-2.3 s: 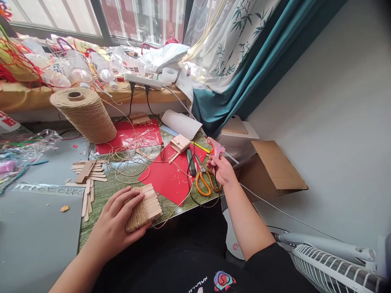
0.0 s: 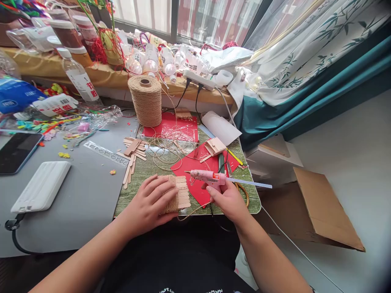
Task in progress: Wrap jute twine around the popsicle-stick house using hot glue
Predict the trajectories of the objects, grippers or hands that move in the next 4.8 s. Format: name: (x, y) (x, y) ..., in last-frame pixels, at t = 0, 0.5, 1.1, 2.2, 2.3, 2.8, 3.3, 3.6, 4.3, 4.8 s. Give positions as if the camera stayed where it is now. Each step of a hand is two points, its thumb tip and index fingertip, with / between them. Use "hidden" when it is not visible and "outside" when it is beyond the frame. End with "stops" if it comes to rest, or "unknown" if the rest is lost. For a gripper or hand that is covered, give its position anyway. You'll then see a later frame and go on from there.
pink hot glue gun: (208, 177) (206, 180) (199, 178) (197, 180) (197, 180) (197, 181) (198, 183) (198, 180) (200, 185) (199, 185)
left hand: (173, 210)/(181, 191) (178, 210)/(188, 203) (177, 211)/(190, 205) stops
right hand: (205, 186)/(200, 175) (202, 187)/(197, 179) (195, 186)/(186, 173) (193, 187)/(184, 174) (193, 188)/(184, 174) (194, 188)/(185, 176) (195, 191)/(185, 178) (194, 188)/(184, 178) (197, 193)/(186, 179) (195, 192)/(184, 179)

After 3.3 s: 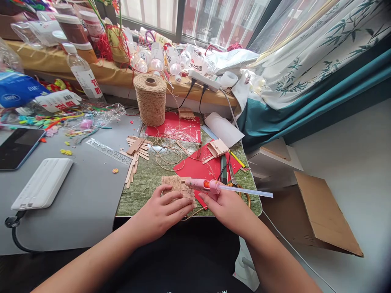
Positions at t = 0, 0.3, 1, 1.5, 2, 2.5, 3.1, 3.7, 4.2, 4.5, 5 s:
pink hot glue gun: (205, 186) (204, 182) (206, 187) (205, 187) (206, 191) (207, 193) (208, 196) (217, 193) (254, 173) (248, 171) (249, 173)
right hand: (200, 193)/(190, 180) (199, 190)/(189, 180) (202, 195)/(191, 181) (200, 194)/(190, 180) (202, 198)/(191, 187) (203, 200)/(192, 189) (204, 203)/(192, 192) (212, 200)/(200, 187) (249, 175)/(248, 173) (245, 175)/(244, 172) (239, 204)/(243, 204)

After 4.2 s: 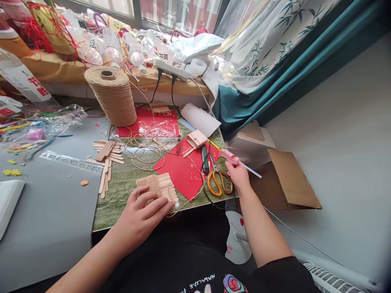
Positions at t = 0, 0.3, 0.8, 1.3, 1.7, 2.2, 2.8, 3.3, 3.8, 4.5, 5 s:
loose jute twine strand: (183, 207) (183, 207) (183, 207) (177, 208) (174, 210) (192, 213) (163, 182) (164, 189) stops
left hand: (161, 209)/(175, 202) (163, 209)/(175, 202) (163, 208)/(176, 203) (164, 209)/(176, 203) (165, 209)/(176, 200) (150, 204)/(150, 191) (157, 165)/(158, 167) (158, 171)/(153, 176) (156, 169)/(160, 174) (155, 176)/(166, 173) (159, 174)/(166, 173)
right hand: (227, 161)/(227, 160) (224, 161)/(223, 159) (219, 191)/(223, 190) (178, 201)/(181, 204) (175, 205)/(176, 207) (201, 187)/(203, 194) (167, 190)/(171, 199) (166, 194)/(169, 201) (166, 195)/(170, 202) (164, 194)/(169, 201) (165, 194)/(164, 193)

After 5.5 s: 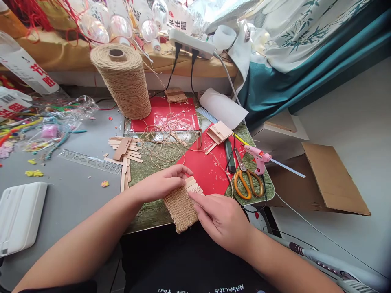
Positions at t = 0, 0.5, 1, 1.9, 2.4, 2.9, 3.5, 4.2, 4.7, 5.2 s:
twine-wrapped popsicle-stick house: (184, 203) (184, 203) (184, 203) (184, 203) (188, 203) (189, 204) (194, 205) (198, 207) (195, 209) (187, 205)
loose jute twine strand: (188, 191) (188, 192) (188, 193) (188, 195) (191, 200) (194, 203) (237, 210) (246, 202) (249, 195) (240, 193)
left hand: (186, 183)/(192, 177) (186, 183)/(192, 176) (185, 183)/(191, 177) (186, 184)/(192, 176) (186, 183)/(192, 176) (184, 179)/(190, 177) (187, 223)/(198, 205) (192, 219)/(200, 200) (189, 201)/(184, 180) (173, 195)/(167, 179)
right hand: (198, 207)/(188, 194) (198, 208)/(188, 200) (201, 208)/(189, 202) (202, 214)/(187, 202) (206, 228)/(193, 207) (207, 226)/(196, 210) (208, 231)/(202, 210) (213, 231)/(205, 222) (209, 220)/(198, 202) (205, 225)/(196, 207)

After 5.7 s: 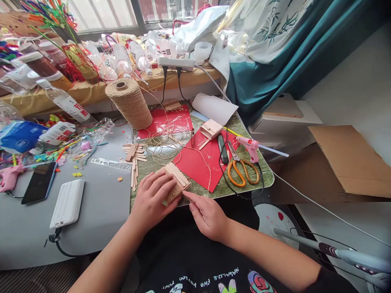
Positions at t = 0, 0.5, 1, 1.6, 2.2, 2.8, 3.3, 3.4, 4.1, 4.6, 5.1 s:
loose jute twine strand: (210, 175) (216, 176) (208, 172) (191, 174) (188, 171) (195, 178) (192, 190) (190, 188) (173, 174) (179, 169) (198, 178)
left hand: (176, 196)/(178, 182) (179, 197)/(177, 181) (169, 178)/(167, 170) (168, 175)/(167, 171) (177, 200)/(181, 180) (180, 193)/(179, 182) (179, 192)/(179, 180) (178, 193)/(179, 180) (176, 194)/(174, 180) (177, 194)/(179, 184) (177, 195)/(178, 187)
right hand: (191, 206)/(182, 191) (194, 204)/(183, 193) (193, 197)/(180, 182) (188, 199)/(178, 184) (189, 202)/(181, 186) (194, 204)/(182, 194) (199, 193)/(194, 191) (199, 190)/(191, 187) (173, 175)/(177, 178) (184, 169)/(183, 169) (191, 197)/(188, 177)

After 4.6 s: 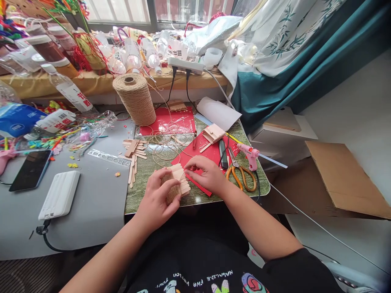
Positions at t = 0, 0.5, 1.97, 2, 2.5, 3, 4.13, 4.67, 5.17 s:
pink hot glue gun: (249, 154) (249, 154) (252, 152) (253, 151) (230, 210) (206, 210) (206, 213) (207, 216) (271, 157)
loose jute twine strand: (185, 170) (200, 175) stops
right hand: (186, 171)/(186, 170) (191, 199)/(190, 178) (247, 156)/(250, 157) (247, 156)/(250, 158) (216, 213)/(214, 206) (200, 214)/(206, 217) (206, 218)/(209, 217) (205, 220)/(209, 219) (260, 157)/(262, 154)

